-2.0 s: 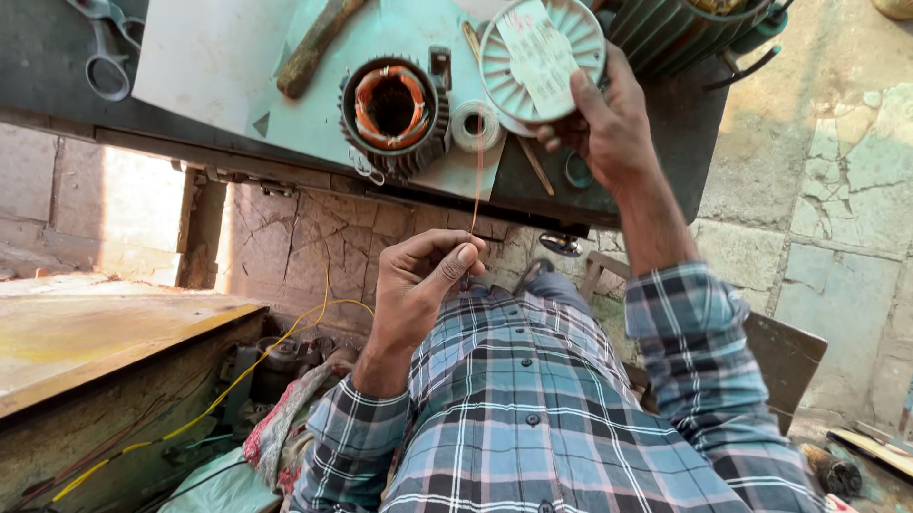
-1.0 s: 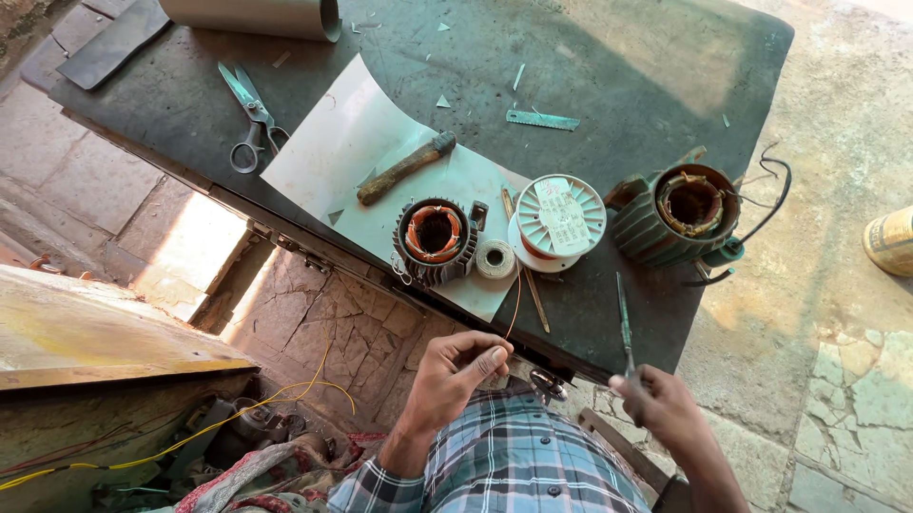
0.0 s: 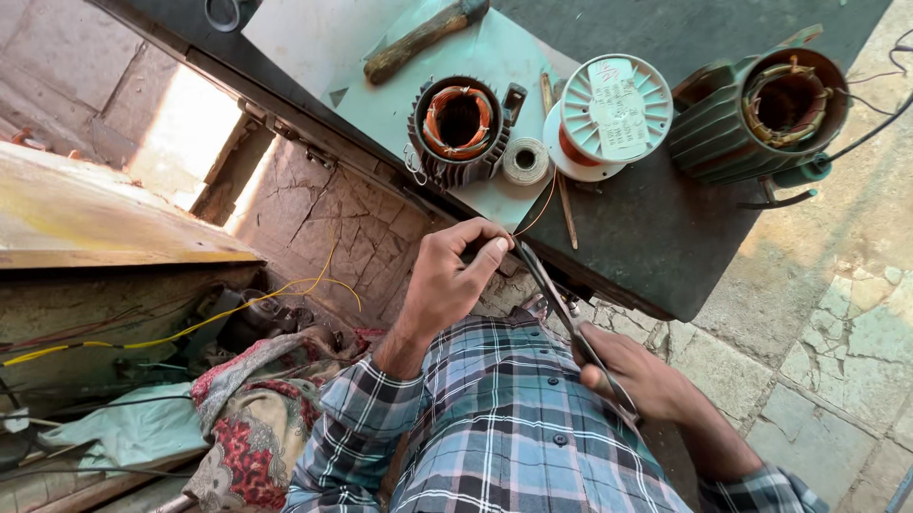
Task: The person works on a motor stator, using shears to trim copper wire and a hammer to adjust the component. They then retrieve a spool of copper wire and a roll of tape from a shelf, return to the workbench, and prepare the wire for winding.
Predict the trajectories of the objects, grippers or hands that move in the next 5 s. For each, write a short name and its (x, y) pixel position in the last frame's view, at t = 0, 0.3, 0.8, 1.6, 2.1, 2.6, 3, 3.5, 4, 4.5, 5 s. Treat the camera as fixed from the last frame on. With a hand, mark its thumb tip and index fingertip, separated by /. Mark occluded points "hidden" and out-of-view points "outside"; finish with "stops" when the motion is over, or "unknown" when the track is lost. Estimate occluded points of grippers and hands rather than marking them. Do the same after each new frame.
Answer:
white spool of copper wire: (611, 115) (611, 115) (611, 115) (611, 115) (611, 115) (611, 115) (611, 115) (611, 115) (611, 115) (574, 140) (573, 125)
black shears: (571, 328) (545, 293) (548, 300) (575, 313) (679, 289) (647, 261) (656, 231) stops
short piece of thin copper wire: (514, 237) (508, 243) (528, 250) (541, 249) hidden hidden hidden hidden hidden hidden hidden
left hand: (500, 241)/(507, 241) (502, 248)/(510, 247) (504, 255)/(516, 253) (504, 259)/(514, 262) (409, 207)/(417, 207) outside (400, 7)/outside outside (516, 176)/(525, 120) (546, 162)/(526, 120) (549, 129)/(557, 115)
right hand: (588, 373)/(591, 372) (562, 342)/(552, 334) (550, 349)/(567, 352) (581, 371)/(578, 339) (654, 347)/(696, 349) (620, 307)/(664, 315) (612, 267)/(659, 257) (571, 235)/(608, 220) (575, 189)/(600, 172) (584, 41)/outside (676, 59)/(664, 53)

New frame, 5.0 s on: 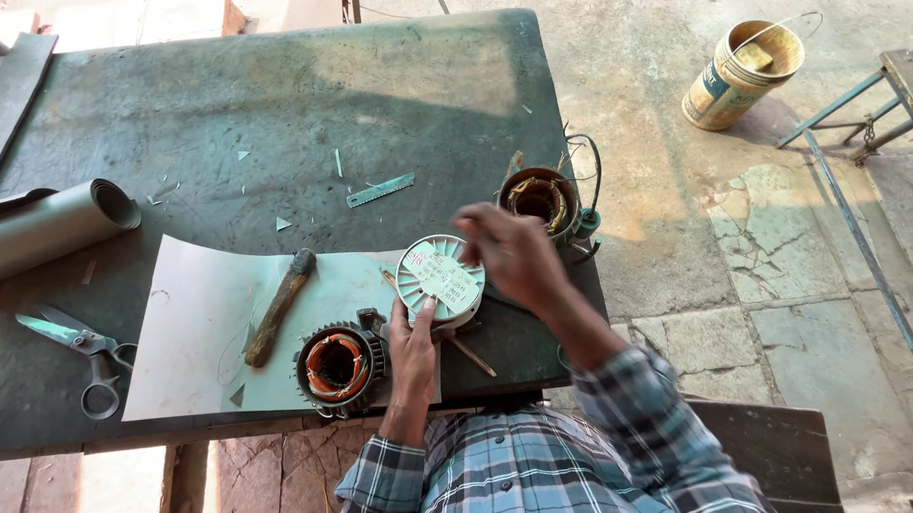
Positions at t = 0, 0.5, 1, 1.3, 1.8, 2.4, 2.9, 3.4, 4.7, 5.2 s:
white spool of copper wire: (439, 281) (445, 278) (518, 334) (514, 340) (506, 336) (498, 320) (508, 330) (514, 323) (509, 329) (474, 327)
left hand: (427, 299)/(424, 282) (438, 307)/(424, 275) (503, 355)/(491, 312) (503, 354)/(491, 312) (497, 349)/(482, 304) (488, 336)/(475, 311) (496, 343)/(484, 320) (503, 340)/(485, 329) (499, 382)/(490, 372) (444, 343)/(452, 361)
right hand: (464, 225)/(454, 222) (650, 346)/(628, 342) (730, 398)/(712, 380) (634, 454)/(636, 447) (616, 440)/(628, 458) (727, 416)/(748, 387) (602, 409)/(576, 410) (581, 434)/(573, 436) (558, 445)/(562, 440) (423, 259)/(422, 256)

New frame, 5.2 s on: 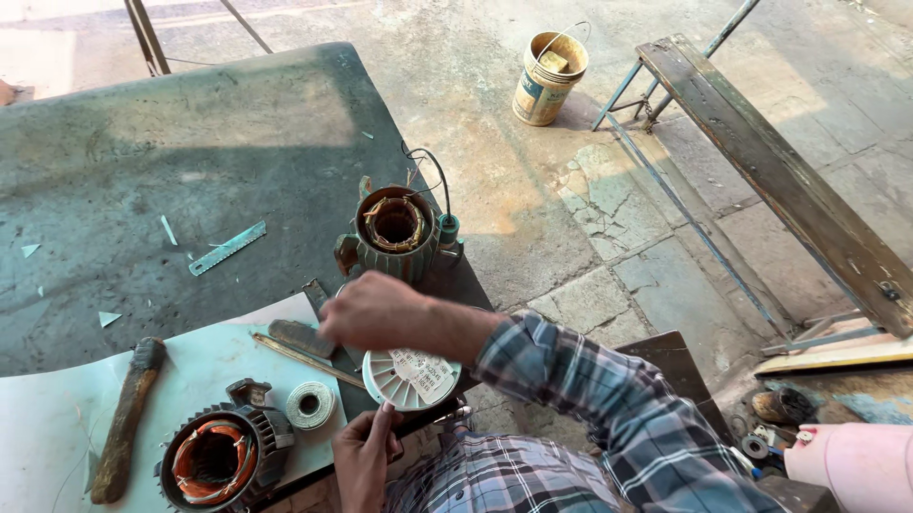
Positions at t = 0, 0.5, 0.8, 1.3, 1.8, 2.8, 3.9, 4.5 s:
white spool of copper wire: (412, 376) (420, 358) (428, 364) (436, 361) (445, 358) (427, 361) (474, 372) (486, 367)
left hand: (387, 406)/(401, 421) (410, 406)/(403, 400) (427, 410)/(422, 397) (439, 410)/(430, 399) (459, 415)/(447, 398) (471, 387)/(464, 390) (519, 384)/(507, 382) (527, 358)/(520, 364)
right hand: (337, 330)/(334, 326) (436, 287)/(436, 300) (523, 309)/(503, 338) (503, 404)/(497, 390) (496, 397)/(481, 389) (481, 345)/(471, 343) (511, 337)/(503, 343) (504, 325)/(499, 325)

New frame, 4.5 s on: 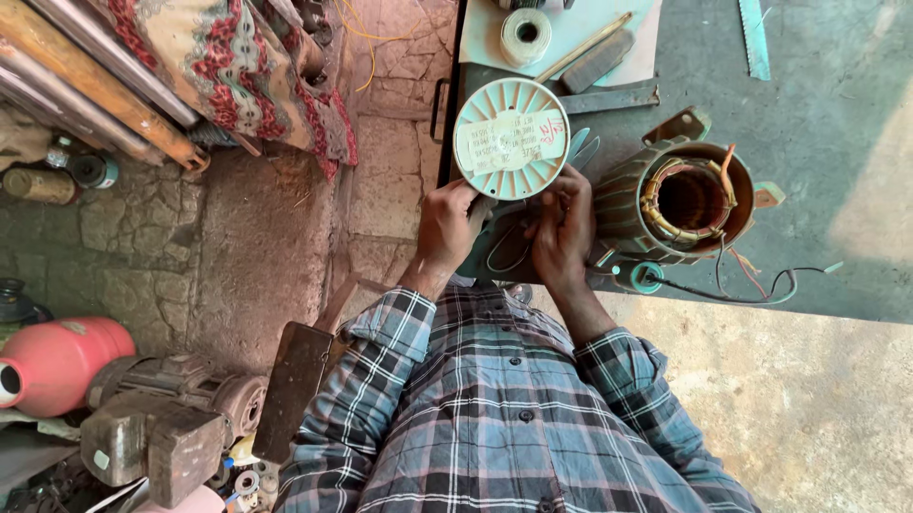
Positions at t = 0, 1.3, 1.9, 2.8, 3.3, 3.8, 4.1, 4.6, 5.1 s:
white spool of copper wire: (511, 140) (575, 14) (573, 17) (571, 21) (567, 24) (572, 16) (575, 11) (581, 5) (571, 12)
left hand: (496, 196)/(493, 185) (506, 32)/(523, 16) (521, 63)/(529, 39) (518, 69)/(535, 44) (509, 65)/(524, 51) (525, 62)/(531, 51) (534, 61)/(539, 26) (537, 55)/(541, 19) (528, 75)/(523, 47)
right hand: (547, 191)/(549, 184) (546, 100)/(547, 92) (573, 83)/(580, 60) (558, 101)/(567, 83) (542, 93)/(548, 86) (530, 67)/(537, 62) (534, 75)/(535, 66) (538, 74)/(557, 66) (564, 96)/(573, 71)

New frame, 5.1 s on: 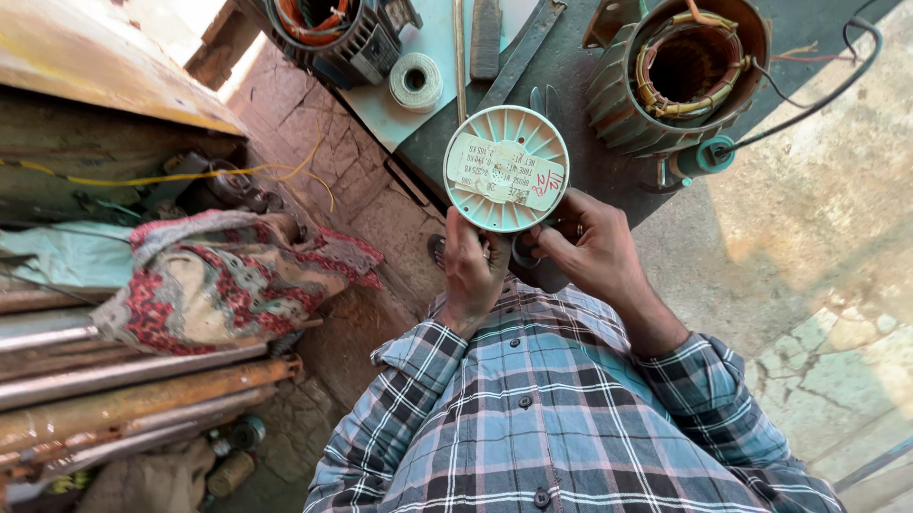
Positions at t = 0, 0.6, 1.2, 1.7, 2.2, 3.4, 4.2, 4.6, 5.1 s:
white spool of copper wire: (505, 168) (516, 160) (511, 161) (501, 165) (510, 170) (376, 150) outside outside outside
left hand: (503, 229)/(485, 208) (511, 219)/(495, 213) (514, 219)/(494, 215) (533, 215)/(521, 206) (558, 232)/(552, 231) (222, 104)/(263, 74) outside outside outside
right hand: (542, 230)/(536, 206) (523, 223)/(523, 205) (525, 216)/(525, 204) (549, 213)/(540, 203) (580, 197)/(573, 157) (376, 105)/(392, 82) outside outside outside

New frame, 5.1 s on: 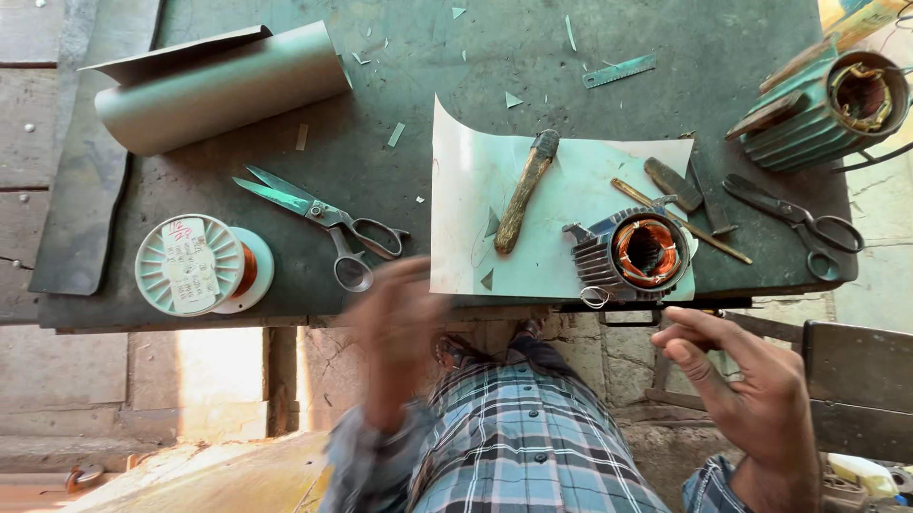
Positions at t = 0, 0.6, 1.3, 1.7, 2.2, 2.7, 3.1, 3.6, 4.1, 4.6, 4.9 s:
short piece of thin copper wire: hidden hidden hidden hidden (801, 380) (781, 338) (802, 350) (808, 333) (803, 338) (789, 346) (789, 359)
left hand: (409, 292)/(398, 265) (485, 195)/(479, 191) (787, 348)/(773, 351) (815, 414)/(801, 416) (768, 404)/(765, 399) (810, 368)/(808, 319) (795, 350)/(788, 342) (801, 336)/(787, 327) (809, 351)/(794, 345) (789, 351)/(779, 345) (781, 364)/(775, 356)
right hand: (673, 348)/(675, 313) (766, 364)/(766, 321) (834, 352)/(827, 332) (880, 407)/(891, 391) (838, 375)/(841, 367) (773, 357)/(781, 341) (800, 368)/(811, 346) (816, 346)/(824, 323) (810, 348)/(817, 329) (783, 359)/(803, 344) (793, 363)/(807, 352)

